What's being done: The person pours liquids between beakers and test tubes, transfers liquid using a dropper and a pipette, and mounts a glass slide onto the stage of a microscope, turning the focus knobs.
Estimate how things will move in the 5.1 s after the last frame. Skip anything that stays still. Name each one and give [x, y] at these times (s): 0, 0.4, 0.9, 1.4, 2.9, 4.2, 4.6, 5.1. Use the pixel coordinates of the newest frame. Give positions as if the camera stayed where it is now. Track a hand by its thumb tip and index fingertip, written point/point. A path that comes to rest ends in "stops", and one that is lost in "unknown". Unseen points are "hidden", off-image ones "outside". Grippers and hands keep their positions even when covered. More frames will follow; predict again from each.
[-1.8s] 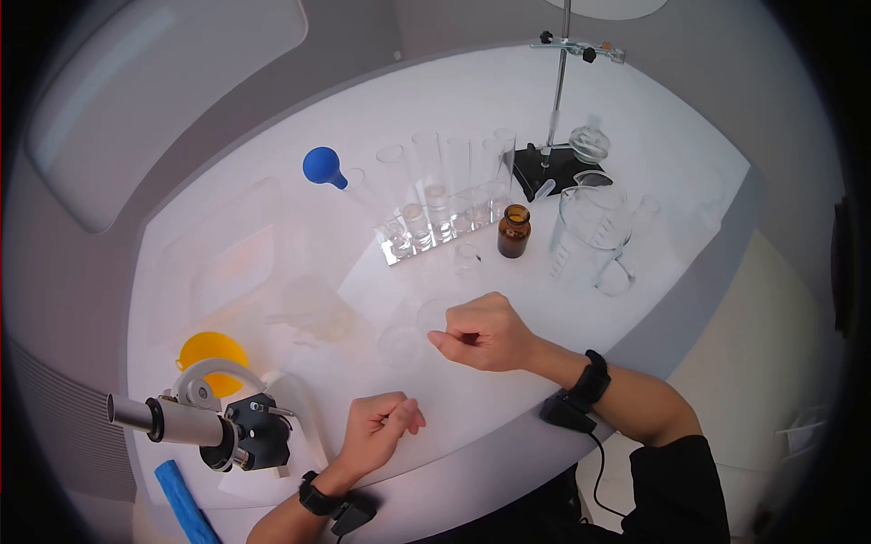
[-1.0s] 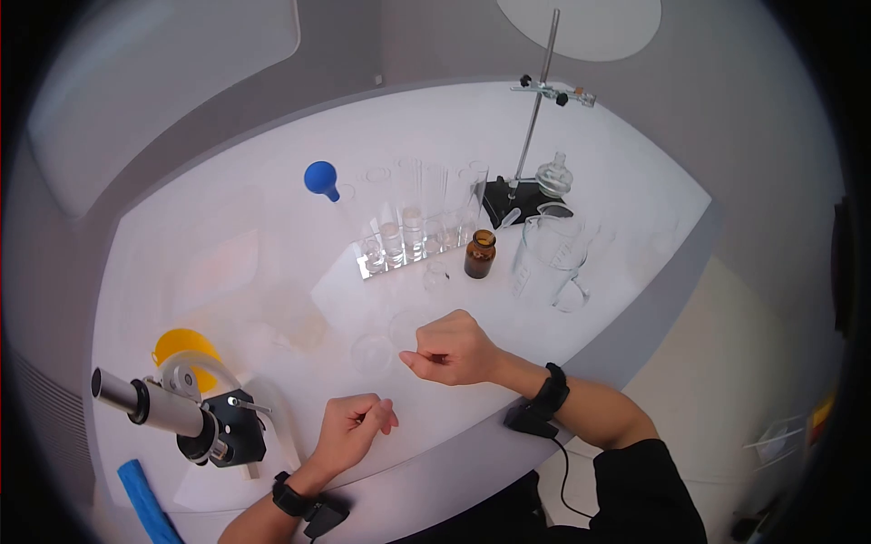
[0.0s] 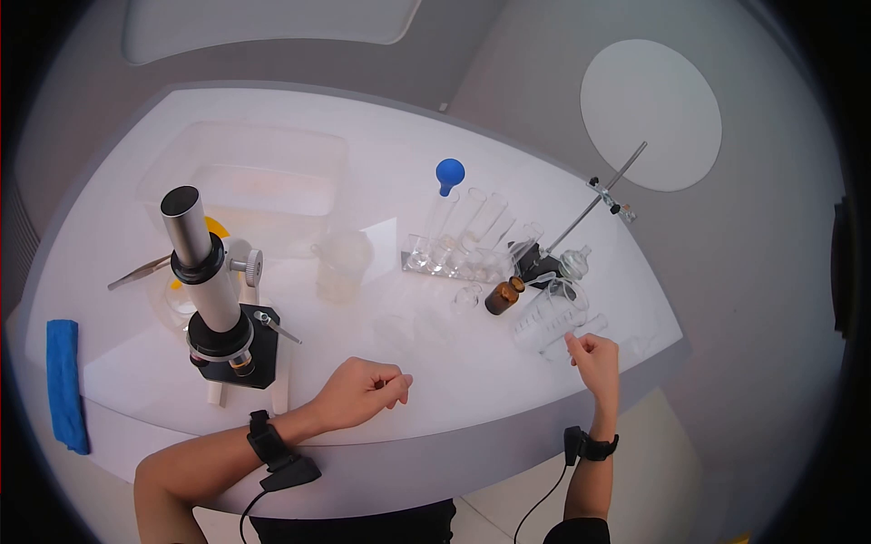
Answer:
glass measuring jug with handle: [548, 317] [549, 297] [544, 288] stops
small glass conical flask: [593, 325] [593, 325] [593, 325] [580, 337] [579, 331] [586, 335] stops
left hand: [408, 381]/[399, 400] [409, 381]/[400, 401] [409, 381]/[399, 402] [409, 378]/[399, 400] [406, 384]/[392, 404] [394, 400]/[366, 398] stops
right hand: [569, 336]/[574, 355] [566, 314]/[571, 333] [613, 297]/[616, 303] [594, 327]/[603, 320] [567, 325]/[574, 321] [456, 370]/[481, 376] stops

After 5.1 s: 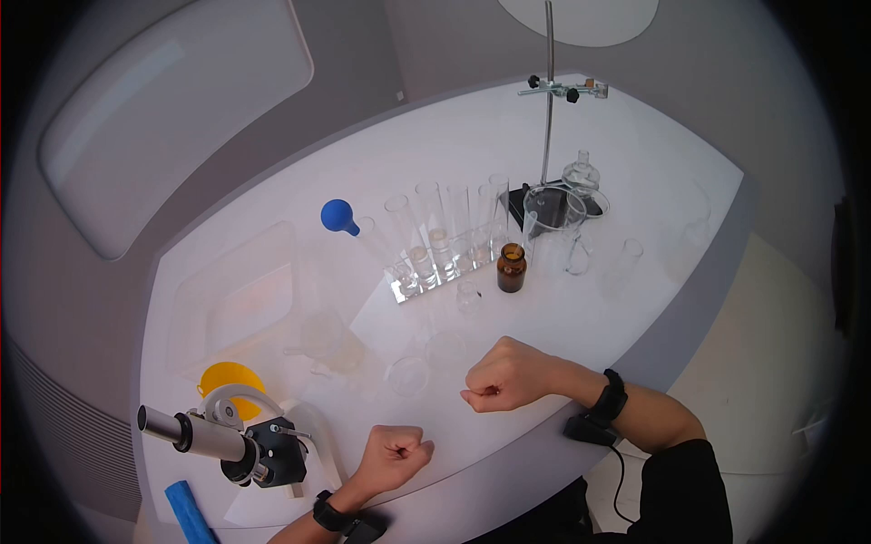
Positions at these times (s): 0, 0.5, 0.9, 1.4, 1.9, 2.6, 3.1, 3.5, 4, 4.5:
glass beaker: [585, 214] [585, 214] [585, 214] [587, 211] [588, 208] [634, 300] [463, 408] [441, 411] [445, 410] [435, 414]
left hand: [430, 445]/[398, 457] [440, 452]/[407, 462] [440, 453]/[410, 462] [465, 489]/[439, 496] [491, 538]/[471, 536] [497, 492]/[473, 429] [489, 451]/[434, 376] [466, 441]/[420, 374] [461, 443]/[430, 374] [463, 443]/[422, 369]
right hand: [471, 396]/[503, 388] [468, 406]/[502, 398] [473, 405]/[503, 396] [595, 214]/[602, 215] [584, 233]/[569, 181] [613, 340]/[592, 242] [475, 443]/[444, 370] [448, 447]/[425, 368] [449, 234]/[458, 200] [420, 224]/[433, 210]

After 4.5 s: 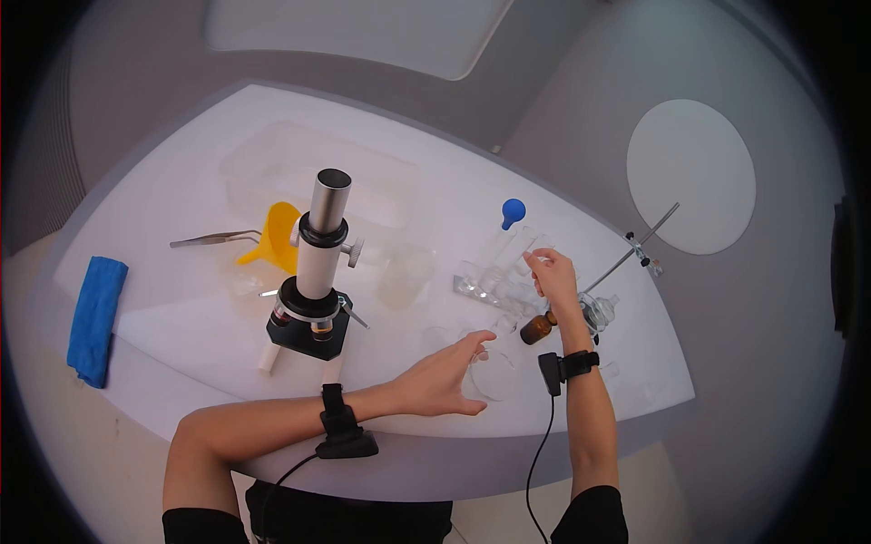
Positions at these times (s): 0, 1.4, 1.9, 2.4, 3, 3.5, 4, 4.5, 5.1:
glass beaker: [485, 373] [485, 362] [484, 359] [487, 357] [485, 353] [487, 347] [485, 351] [485, 353] [495, 352]
large glass test tube: [517, 268] [543, 298] [523, 308] [514, 313] [513, 314] [514, 319] [537, 330] [538, 331] [549, 325]
left hand: [484, 407]/[491, 338] [482, 403]/[493, 330] [482, 396]/[490, 323] [485, 392]/[495, 322] [481, 384]/[489, 319] [485, 382]/[489, 319] [484, 381]/[483, 325] [479, 381]/[485, 326] [488, 381]/[496, 326]
right hand: [527, 256]/[533, 255] [569, 332]/[572, 313] [561, 349]/[558, 323] [540, 350]/[549, 326] [537, 351]/[544, 326] [532, 350]/[542, 325] [527, 350]/[541, 324] [526, 350]/[538, 327] [536, 345]/[549, 324]

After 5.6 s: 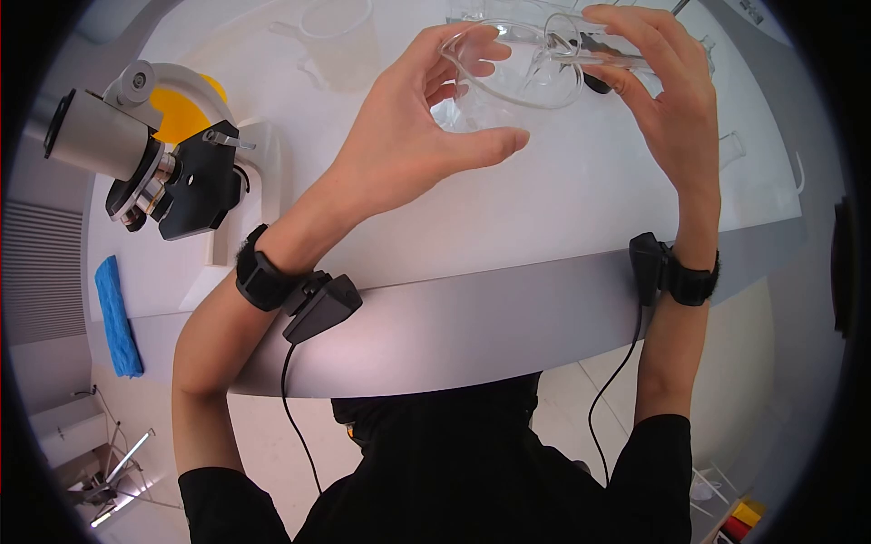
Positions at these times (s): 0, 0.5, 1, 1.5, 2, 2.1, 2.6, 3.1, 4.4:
glass beaker: [504, 79] [507, 79] [509, 79] [510, 79] [511, 81] [511, 80] [511, 82] [512, 85] outside
large glass test tube: [612, 42] [615, 44] [615, 47] [613, 51] [612, 51] [612, 50] [613, 51] hidden [653, 29]
left hand: [517, 145]/[488, 35] [522, 143]/[501, 32] [522, 144]/[499, 31] [519, 145]/[499, 29] [522, 147]/[498, 31] [521, 146]/[497, 31] [521, 151]/[497, 32] [521, 150]/[497, 31] [578, 10]/outside

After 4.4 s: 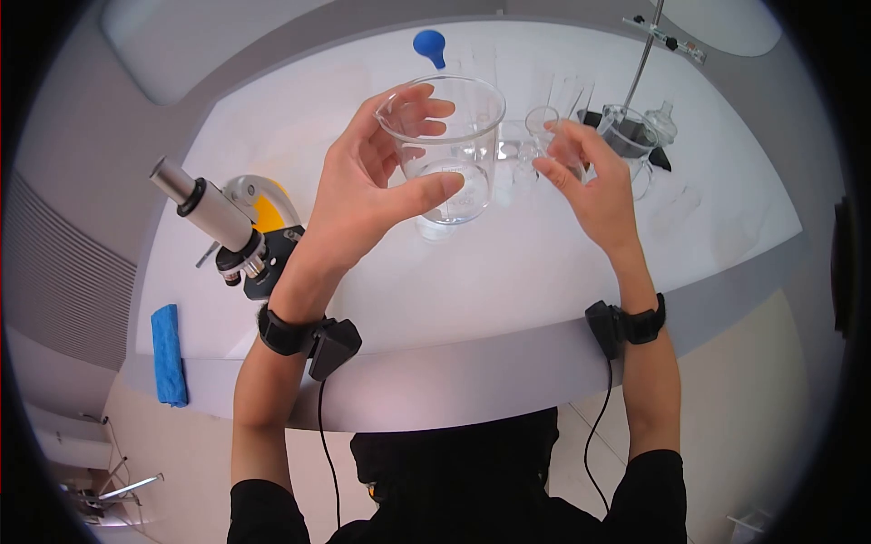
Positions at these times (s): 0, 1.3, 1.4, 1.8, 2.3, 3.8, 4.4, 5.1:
glass beaker: [446, 150] outside outside [471, 3] [497, 90] [487, 287] [483, 304] [484, 304]
large glass test tube: [558, 140] [559, 157] [559, 157] [559, 158] [573, 148] [522, 93] [512, 117] [509, 115]
left hand: [455, 183]/[427, 89] outside outside [491, 1]/outside [516, 122]/[473, 17] [477, 336]/[487, 265] [473, 344]/[483, 271] [472, 346]/[488, 268]
right hand: [537, 166]/[551, 128] [544, 176]/[560, 140] [543, 176]/[560, 141] [544, 178]/[560, 143] [557, 165]/[572, 137] [507, 66]/[522, 64] [498, 99]/[517, 86] [754, 182]/[761, 173]

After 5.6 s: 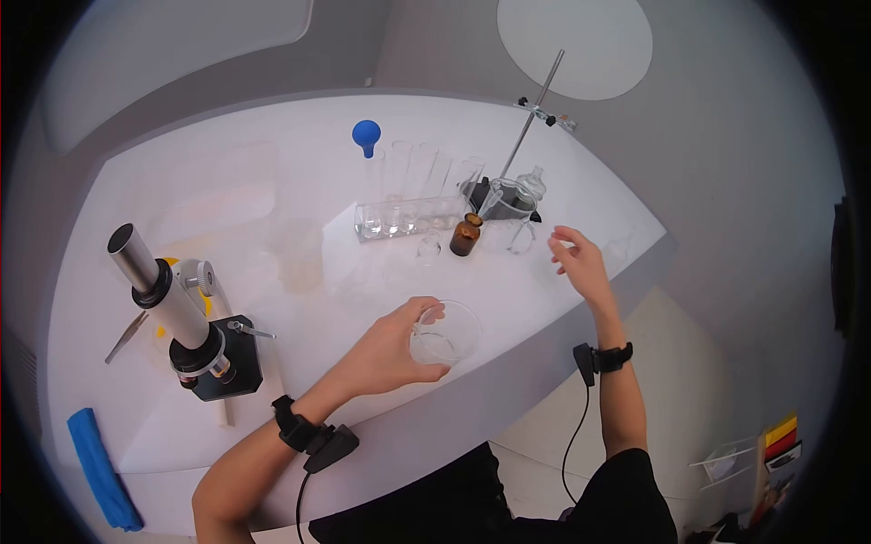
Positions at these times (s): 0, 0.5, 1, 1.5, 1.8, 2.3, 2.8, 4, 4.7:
glass measuring jug with handle: [505, 215] [511, 233] [524, 276] [485, 289] stops
glass beaker: [444, 335] [442, 337] [443, 337] [455, 345] [489, 358] [551, 277] [532, 256] [515, 243] [522, 244]
left hand: [446, 369]/[437, 305] [444, 368]/[437, 306] [441, 373]/[437, 313] [455, 385]/[452, 319] [492, 397]/[477, 328] [449, 384]/[435, 334] [440, 398]/[431, 366] stops
right hand: [553, 240]/[556, 230] [533, 242]/[534, 242] [559, 295]/[556, 293] [525, 335]/[538, 288] [466, 414]/[488, 327] [544, 315]/[558, 244] [546, 293]/[537, 228] [554, 248]/[498, 231] [557, 247]/[510, 229]

